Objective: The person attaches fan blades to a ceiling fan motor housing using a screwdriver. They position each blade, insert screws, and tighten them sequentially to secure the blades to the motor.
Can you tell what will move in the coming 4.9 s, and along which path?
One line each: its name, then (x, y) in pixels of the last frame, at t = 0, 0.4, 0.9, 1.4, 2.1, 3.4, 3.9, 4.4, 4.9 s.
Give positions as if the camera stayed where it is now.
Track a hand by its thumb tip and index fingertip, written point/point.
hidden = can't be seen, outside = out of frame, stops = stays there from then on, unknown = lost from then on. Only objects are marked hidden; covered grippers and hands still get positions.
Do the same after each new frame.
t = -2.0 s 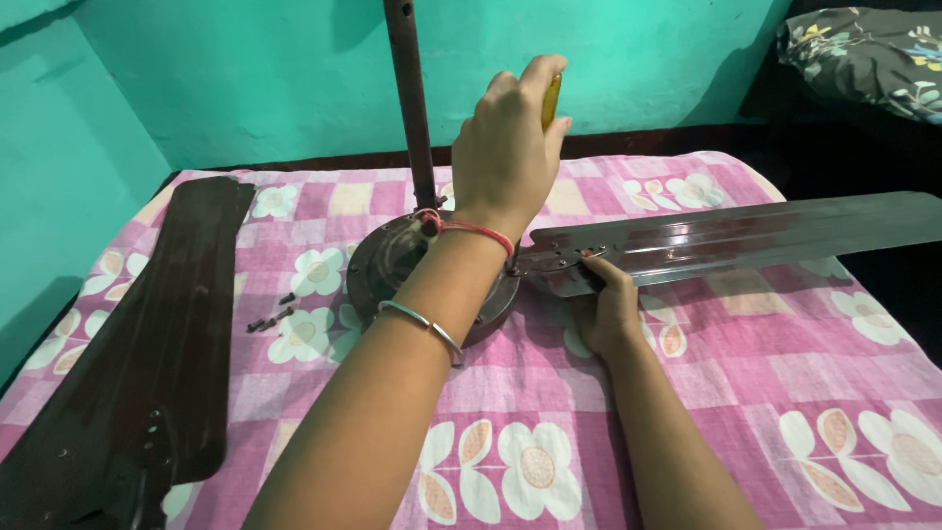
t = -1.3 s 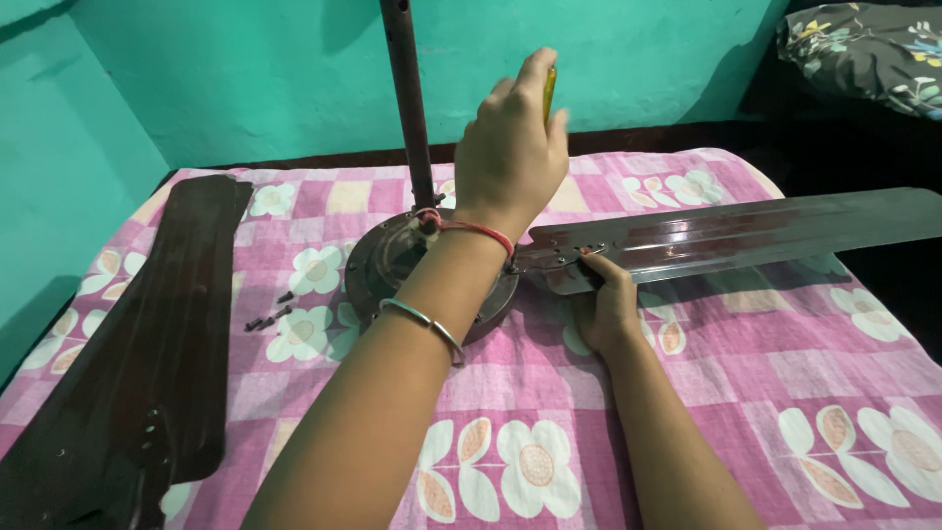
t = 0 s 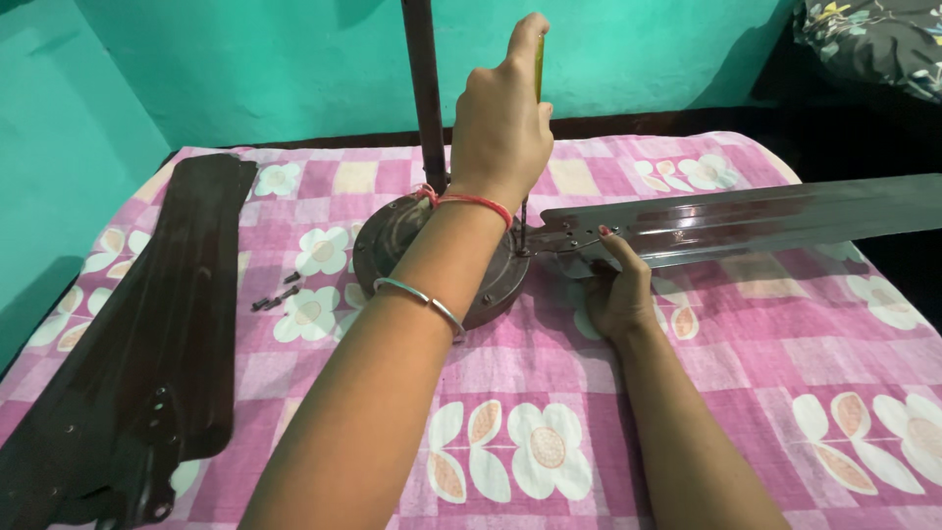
yellow-handled screwdriver: (539, 82) (539, 78) (517, 92) (536, 94) (535, 84) (522, 89) (523, 85) (540, 106) (539, 114)
left hand: (541, 104)/(539, 23) (539, 101)/(539, 24) (526, 108)/(506, 23) (541, 114)/(539, 22) (533, 112)/(529, 13) (528, 103)/(513, 4) (530, 106)/(520, 7) (557, 121)/outside (555, 131)/(547, 16)
right hand: (604, 234)/(590, 225) (602, 234)/(589, 227) (600, 238)/(588, 230) (590, 252)/(581, 249) (597, 244)/(582, 237) (594, 242)/(579, 236) stops

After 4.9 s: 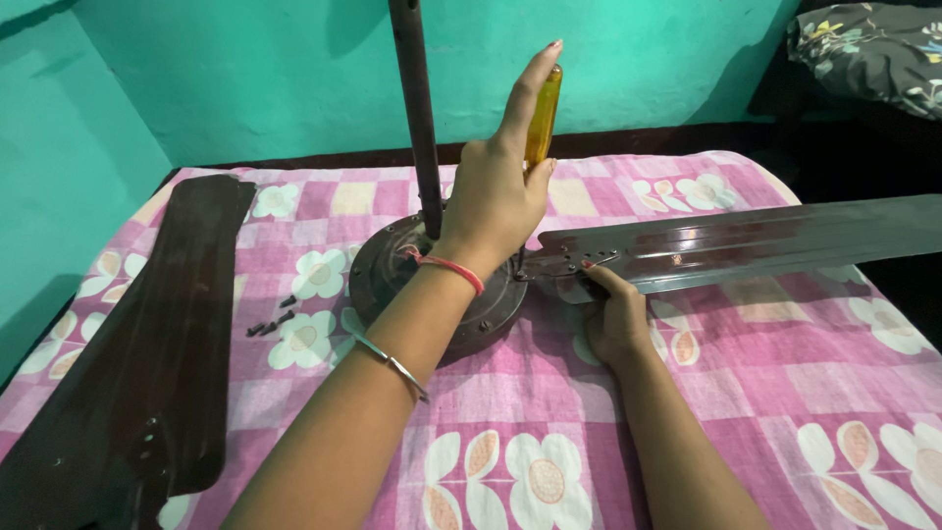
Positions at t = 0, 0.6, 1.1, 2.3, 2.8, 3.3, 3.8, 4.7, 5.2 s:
yellow-handled screwdriver: (539, 141) (538, 140) (538, 140) (482, 158) (461, 205) (466, 206) (469, 205) (488, 218) (495, 406)
brown fan blade: (743, 241) (742, 242) (727, 247) (739, 251) (719, 246) (715, 252) (716, 249) (697, 266) (697, 266)
left hand: (554, 157)/(546, 48) (551, 153)/(543, 47) (548, 154)/(545, 48) (507, 160)/(466, 57) (500, 223)/(446, 112) (498, 213)/(444, 115) (511, 213)/(458, 116) (547, 220)/(498, 120) (469, 408)/(490, 373)
right hand: (589, 266)/(576, 260) (591, 264)/(578, 259) (589, 267)/(583, 260) (599, 267)/(589, 260) (607, 267)/(593, 260) (606, 270)/(582, 262) (607, 264)/(590, 258) (522, 279)/(516, 277) (541, 319)/(532, 280)

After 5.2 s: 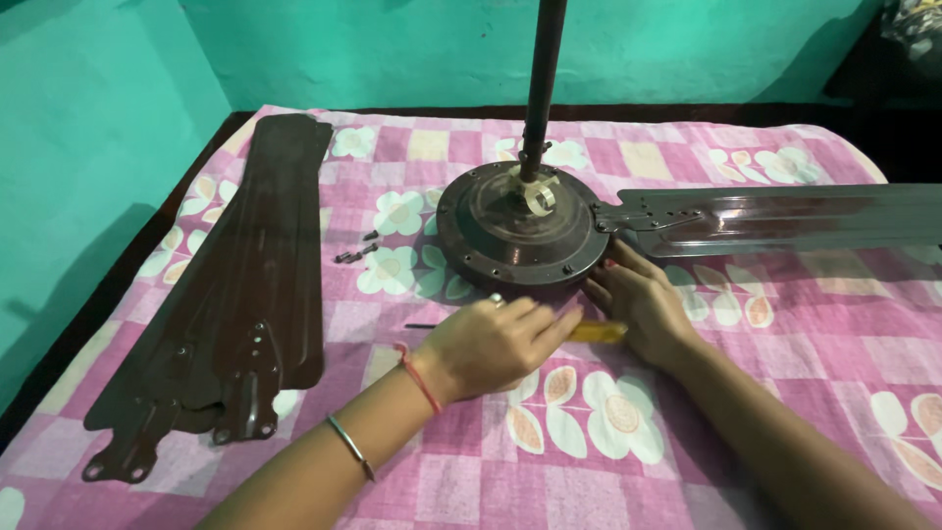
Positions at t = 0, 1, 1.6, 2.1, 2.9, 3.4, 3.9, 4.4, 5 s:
yellow-handled screwdriver: (586, 333) (506, 356) stops
brown fan blade: (787, 219) (767, 209) (722, 131) (662, 107) (573, 84) (524, 81) (456, 86) (446, 89) (396, 95)
left hand: (548, 340)/(571, 309) (469, 300)/(457, 248) (436, 275)/(444, 257) (466, 307)/(463, 279) (459, 301)/(460, 275) (426, 269)/(441, 251) (457, 289)/(469, 272) (448, 281)/(464, 258) (469, 289)/(483, 269)
right hand: (611, 270)/(603, 234) (571, 301)/(555, 267) (559, 310)/(547, 277) (577, 294)/(563, 269) (574, 296)/(561, 268) (566, 303)/(550, 275) (589, 288)/(582, 264) (586, 294)/(582, 270) (599, 282)/(601, 256)

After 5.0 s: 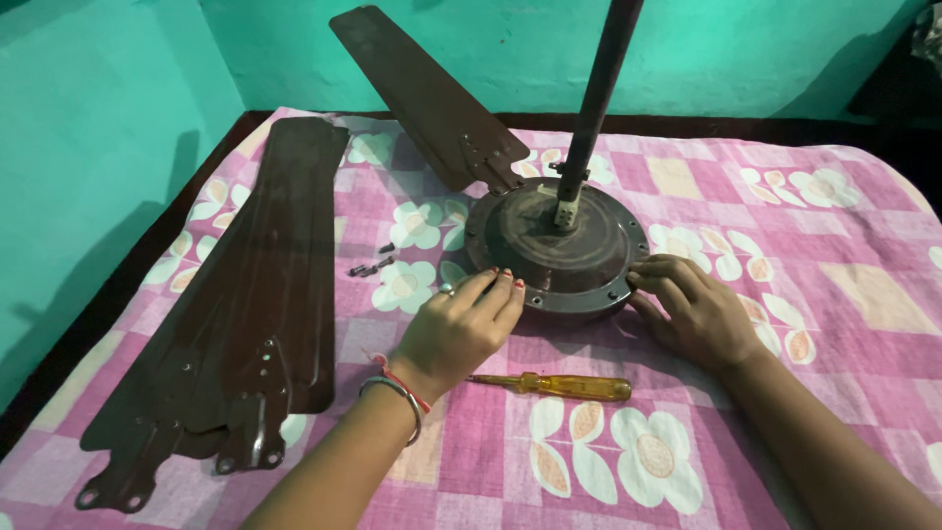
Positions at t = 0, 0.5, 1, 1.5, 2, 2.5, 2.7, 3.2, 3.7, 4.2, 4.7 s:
brown fan blade: (290, 266) (290, 266) (290, 266) (293, 253) (290, 263) (296, 265) (306, 270) (295, 226) (413, 88) (726, 34) (797, 187)
left hand: (499, 304)/(514, 284) (477, 294)/(466, 260) (313, 247)/(306, 253) (283, 258)/(271, 263) (267, 269)/(248, 285) (272, 276)/(249, 299) (267, 273)/(249, 302) (256, 237)/(256, 269) (339, 87)/(345, 139) outside/(647, 57) (712, 184)/(713, 203)
right hand: (631, 301)/(635, 275) (646, 304)/(634, 273) (440, 289)/(430, 268) (322, 287)/(334, 246) (301, 296)/(331, 249) (330, 280)/(346, 245) (336, 285)/(361, 248) (329, 251)/(338, 213) (478, 115)/(484, 50) (821, 73)/(774, 64) (841, 221)/(826, 213)

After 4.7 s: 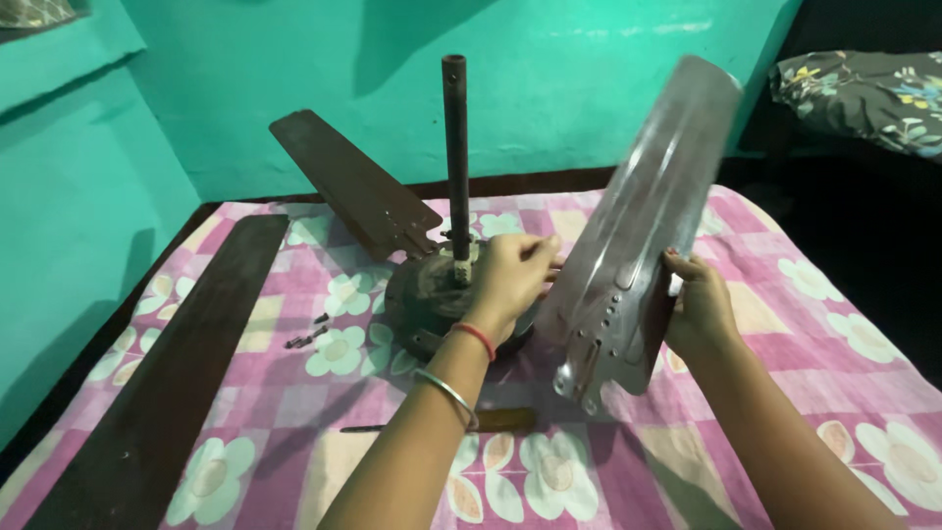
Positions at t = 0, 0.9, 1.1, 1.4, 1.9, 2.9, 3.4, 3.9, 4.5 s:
brown fan blade: (648, 228) (711, 270) (708, 273) (706, 275) stops
small dark screw: hidden hidden hidden hidden hidden hidden hidden (357, 367) (551, 294)
left hand: (556, 239)/(565, 253) (521, 312)/(520, 296) (519, 311)/(518, 298) (519, 312)/(517, 301) (471, 287)/(466, 283) (291, 318)/(289, 312) (296, 317)/(295, 313) (296, 304)/(297, 299) (412, 281)/(416, 269)
right hand: (672, 254)/(663, 249) (679, 283)/(691, 285) (674, 281)/(680, 280) (666, 285)/(669, 287) (635, 287)/(718, 276) (322, 350)/(310, 337) (345, 344)/(336, 333) (369, 378)/(367, 359) (555, 304)/(552, 285)

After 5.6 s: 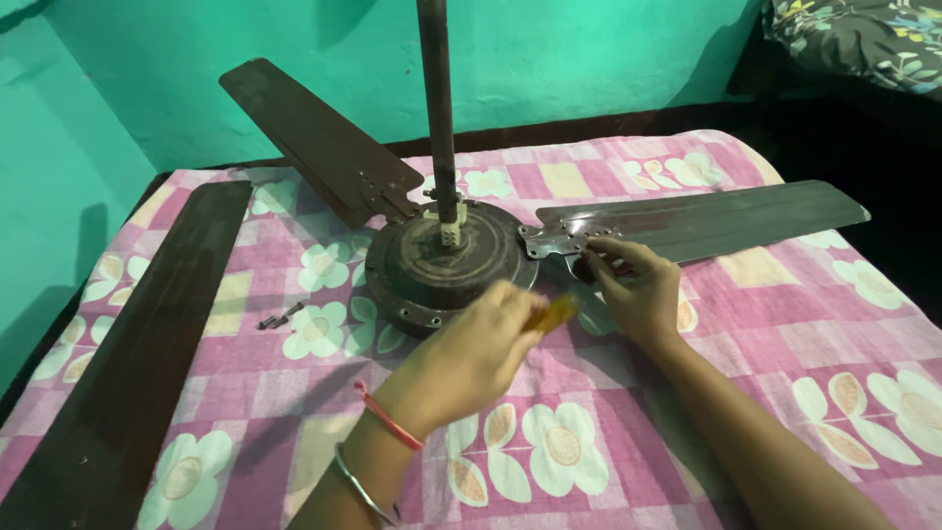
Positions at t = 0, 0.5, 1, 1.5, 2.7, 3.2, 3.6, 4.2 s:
yellow-handled screwdriver: (548, 315) (542, 188) (507, 107) (509, 120) (521, 114) (522, 96) (512, 100) (531, 87)
small dark screw: (586, 247) (574, 242) (533, 229) hidden (531, 236) (523, 234) stops
left hand: (541, 338)/(542, 315) (566, 186)/(547, 101) (521, 100)/(489, 24) (517, 107)/(493, 42) (532, 122)/(514, 22) (540, 106)/(520, 12) (530, 105)/(507, 13) (545, 104)/(530, 4)
right hand: (590, 258)/(592, 239) (582, 253)/(583, 234) (540, 233)/(533, 219) (541, 238)/(532, 225) (530, 236)/(529, 231) stops

